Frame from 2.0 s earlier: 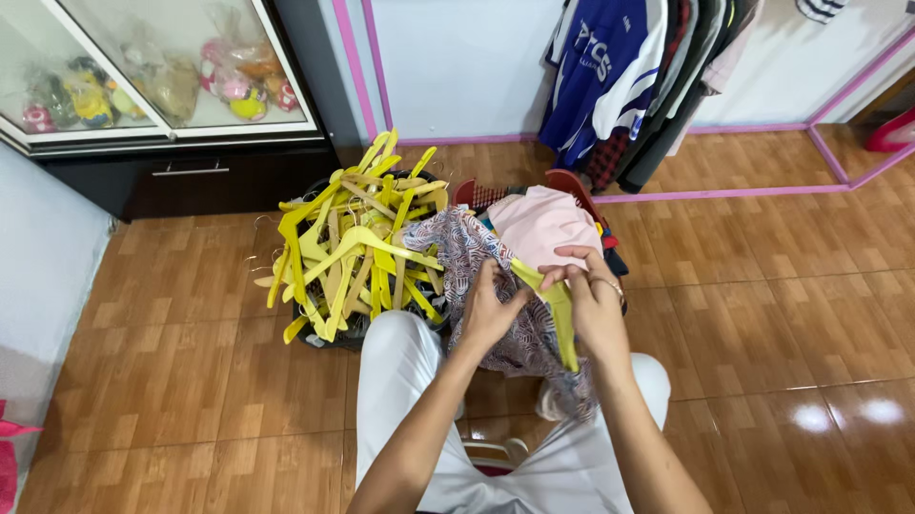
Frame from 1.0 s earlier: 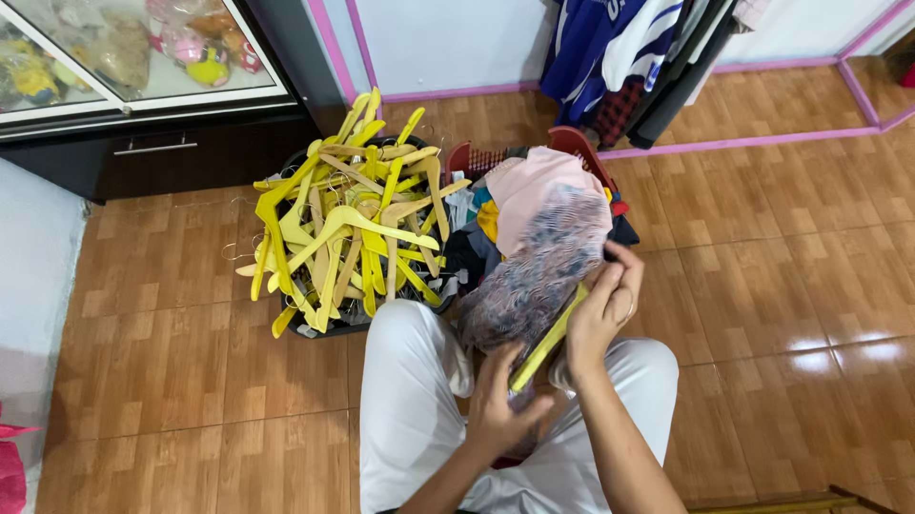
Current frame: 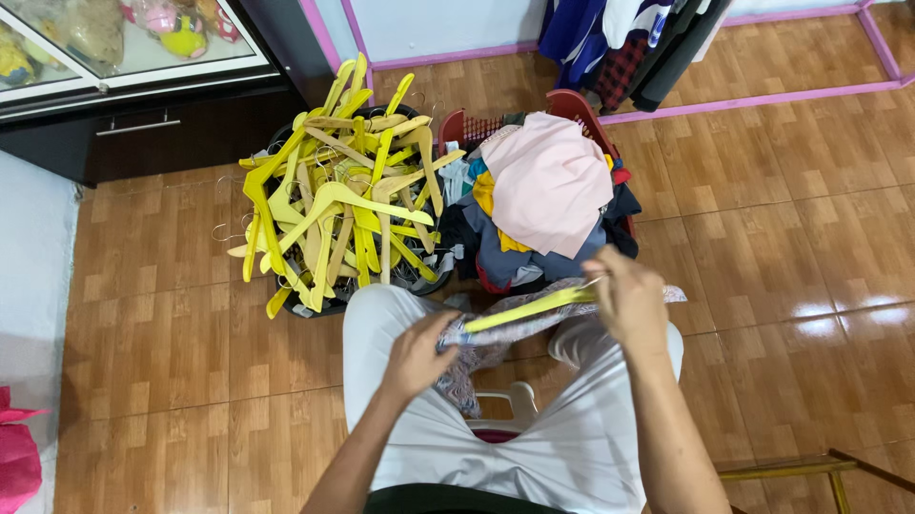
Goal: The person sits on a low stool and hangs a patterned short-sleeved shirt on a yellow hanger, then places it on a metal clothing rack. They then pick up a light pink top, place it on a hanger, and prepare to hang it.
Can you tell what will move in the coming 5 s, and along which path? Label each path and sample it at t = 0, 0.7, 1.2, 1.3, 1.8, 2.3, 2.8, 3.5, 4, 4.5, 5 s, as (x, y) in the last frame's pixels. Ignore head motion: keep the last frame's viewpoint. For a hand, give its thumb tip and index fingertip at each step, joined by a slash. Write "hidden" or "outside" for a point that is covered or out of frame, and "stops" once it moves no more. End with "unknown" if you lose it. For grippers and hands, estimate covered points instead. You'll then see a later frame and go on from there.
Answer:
patterned short-sleeved shirt: (493, 336) (493, 318) (443, 308) (440, 313) (420, 291) (434, 279) (420, 288) (554, 332) (496, 302) (522, 188) (552, 112)
yellow hanger: (550, 301) (517, 288) (510, 316) (508, 319) (502, 324) (496, 320) (502, 326) (534, 362) (520, 340) (543, 245) (584, 146)
left hand: (452, 341)/(457, 314) (465, 302)/(460, 295) (508, 317)/(514, 305) (513, 328)/(514, 312) (506, 332)/(506, 315) (498, 328)/(503, 317) (503, 330)/(510, 317) (535, 332)/(535, 322) (504, 343)/(524, 338) (531, 268)/(543, 271) (584, 157)/(591, 170)
right hand: (589, 261)/(596, 270) (549, 267)/(547, 276) (540, 314)/(549, 320) (542, 318)/(556, 325) (574, 319)/(555, 334) (522, 344)/(556, 342) (545, 333)/(564, 355) (545, 371)/(582, 380) (543, 334)/(549, 366) (559, 226)/(566, 175) (644, 117)/(630, 88)

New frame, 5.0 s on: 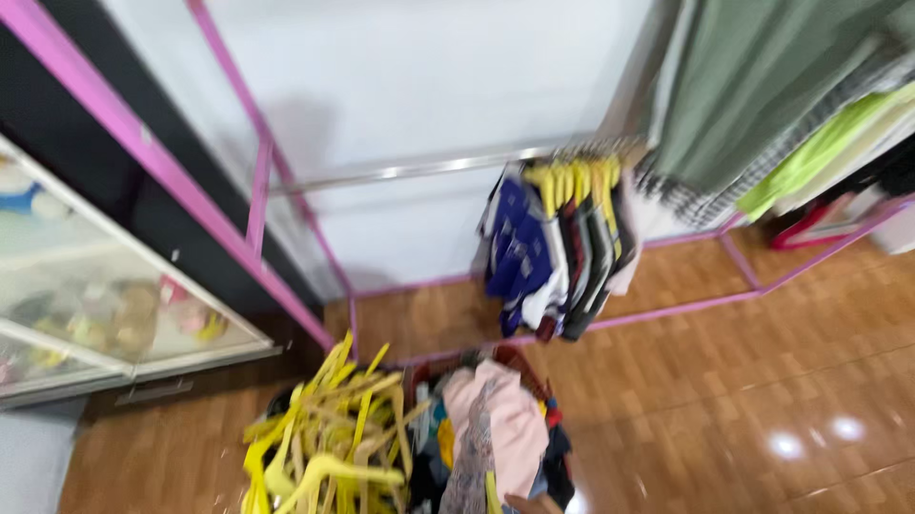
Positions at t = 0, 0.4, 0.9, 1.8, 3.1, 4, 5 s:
patterned short-sleeved shirt: (470, 464) (472, 457) outside (580, 373) (478, 144) (484, 149) (512, 178)
yellow hanger: (492, 494) (511, 499) outside (637, 429) (497, 155) (502, 157) (513, 149)
left hand: (495, 490)/(503, 490) outside outside (620, 455)/(617, 440) (505, 192)/(492, 181) (506, 191)/(496, 181) (507, 136)/(500, 131)
right hand: (520, 496)/(514, 461) outside/(536, 484) outside (677, 439)/(668, 381) (511, 132)/(508, 109) (515, 135)/(511, 115) (526, 169)/(515, 133)

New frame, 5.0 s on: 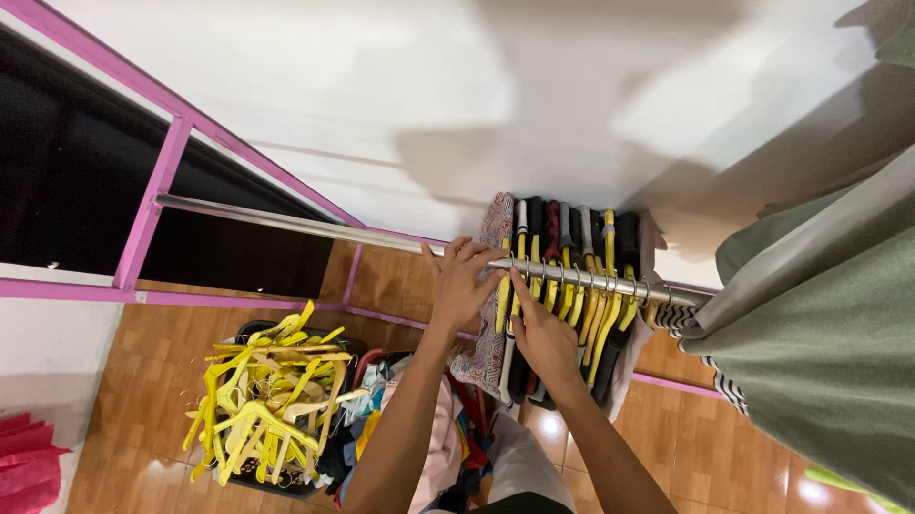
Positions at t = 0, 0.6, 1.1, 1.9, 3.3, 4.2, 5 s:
left hand: (502, 273)/(504, 253) (512, 274)/(498, 262) (509, 277)/(493, 265) (508, 279)/(491, 264) (500, 284)/(485, 269) (501, 279)/(482, 266) (501, 293)/(497, 259)
right hand: (513, 319)/(518, 270) (527, 316)/(543, 269) (533, 326)/(555, 277) (556, 320)/(597, 279) (583, 339)/(616, 296) (617, 321)/(658, 282) (608, 321)/(649, 282)

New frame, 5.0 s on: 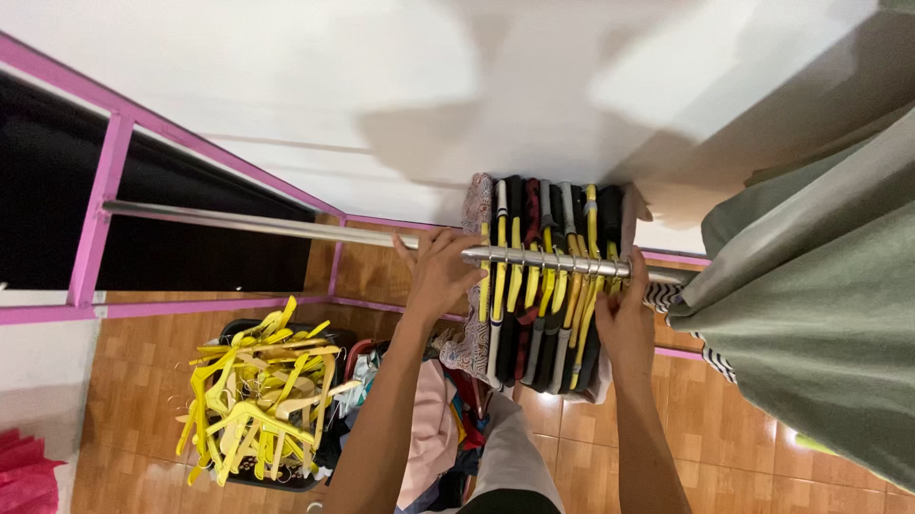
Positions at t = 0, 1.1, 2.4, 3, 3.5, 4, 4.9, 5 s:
left hand: (489, 277)/(482, 241) outside outside outside outside outside outside outside
right hand: (603, 296)/(643, 252) outside outside outside outside outside outside outside

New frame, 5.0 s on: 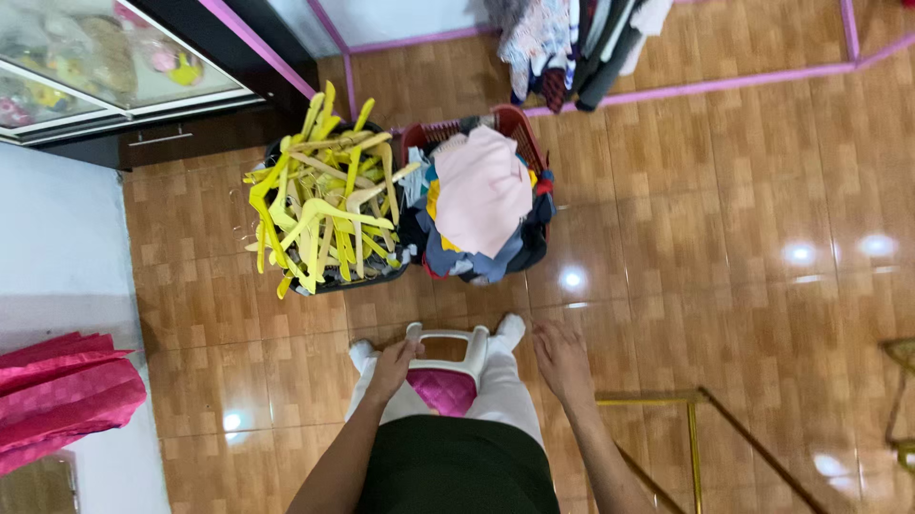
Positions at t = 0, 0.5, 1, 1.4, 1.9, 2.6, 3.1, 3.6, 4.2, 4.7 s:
light pink top: (480, 190) (480, 190) (480, 190) (480, 190) (480, 190) (480, 190) (480, 190) (480, 190) (485, 189) (457, 211)
left hand: (413, 339)/(421, 347) (394, 325)/(394, 326) (368, 298)/(369, 296) (403, 305)/(404, 299) (407, 298)/(409, 293) (401, 314)/(405, 309) (415, 316)/(415, 310) (414, 291)/(415, 287) (427, 278)/(426, 274) (419, 277)/(418, 258)
right hand: (536, 335)/(537, 320) (521, 308)/(525, 296) (448, 287)/(454, 274) (446, 273)/(449, 259) (443, 294)/(443, 285) (441, 296)/(440, 287) (433, 288)/(431, 280) (427, 281)/(426, 268) (457, 252)/(470, 227) (449, 262)/(453, 258)

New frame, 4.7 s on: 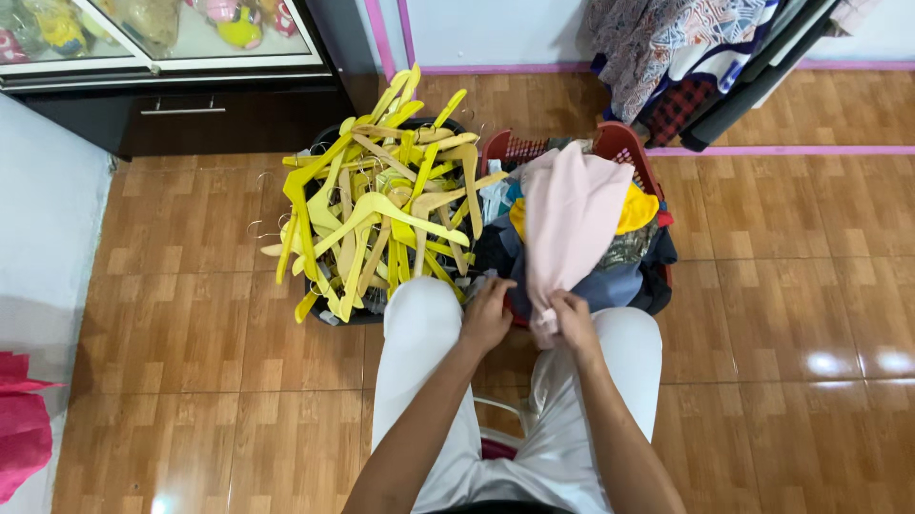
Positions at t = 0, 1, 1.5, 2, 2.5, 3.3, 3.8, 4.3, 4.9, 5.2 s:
light pink top: (569, 226) (532, 346) (567, 373) (544, 349) (555, 350) (563, 261) (520, 345) (509, 396) (514, 360) (513, 348)
left hand: (511, 311)/(513, 283) (524, 405)/(509, 351) (484, 348)/(482, 339) (445, 325)/(448, 305) (414, 322)/(419, 311) (424, 244)/(437, 221) (403, 394)/(426, 368) (413, 494)/(430, 483) (455, 319)/(437, 275) (494, 405)/(479, 346)
right hand: (547, 297)/(547, 294) (608, 336)/(594, 325) (657, 357)/(653, 349) (661, 339)/(661, 329) (648, 344)/(647, 335) (707, 298)/(702, 295) (610, 432)/(609, 426) (581, 507)/(580, 513) (623, 349)/(646, 315) (536, 396)/(557, 348)

